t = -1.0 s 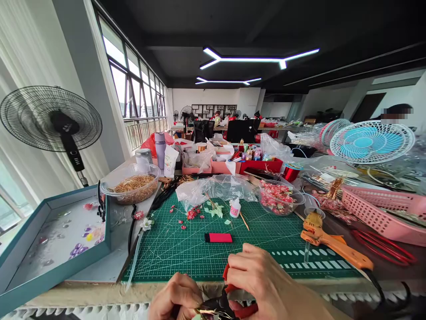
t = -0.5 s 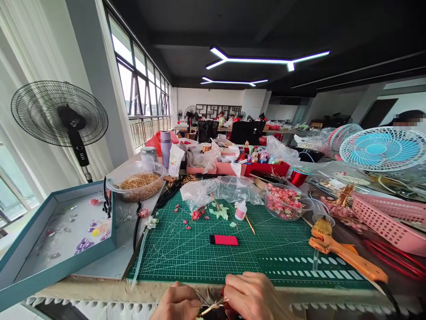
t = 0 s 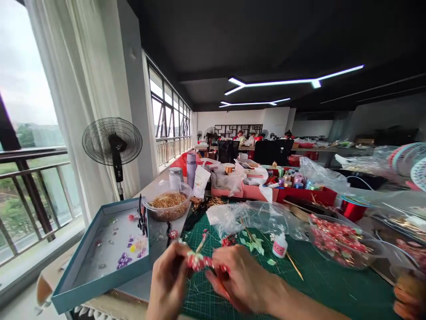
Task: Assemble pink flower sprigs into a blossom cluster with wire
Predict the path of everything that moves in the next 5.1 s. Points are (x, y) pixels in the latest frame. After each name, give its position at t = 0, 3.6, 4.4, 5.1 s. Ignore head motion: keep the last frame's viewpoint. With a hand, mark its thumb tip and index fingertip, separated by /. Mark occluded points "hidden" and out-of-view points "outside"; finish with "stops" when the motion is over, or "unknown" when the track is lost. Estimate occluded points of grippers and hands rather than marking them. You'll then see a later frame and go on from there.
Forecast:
pink blossom cluster on wire: (198, 260) outside (241, 287) outside
red-handled scissors: (222, 284) (364, 313) stops
right hand: (211, 274)/(224, 283) outside unknown

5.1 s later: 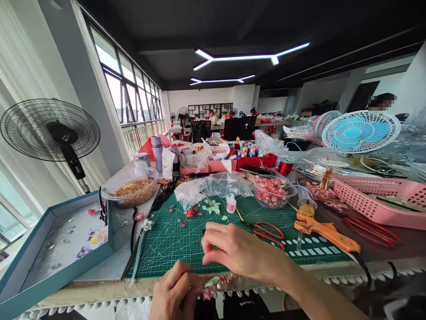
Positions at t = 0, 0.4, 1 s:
pink blossom cluster on wire: (215, 285) outside (209, 267)
right hand: (203, 267)/(212, 268) (212, 277)/(224, 271) (196, 278)/(198, 285)

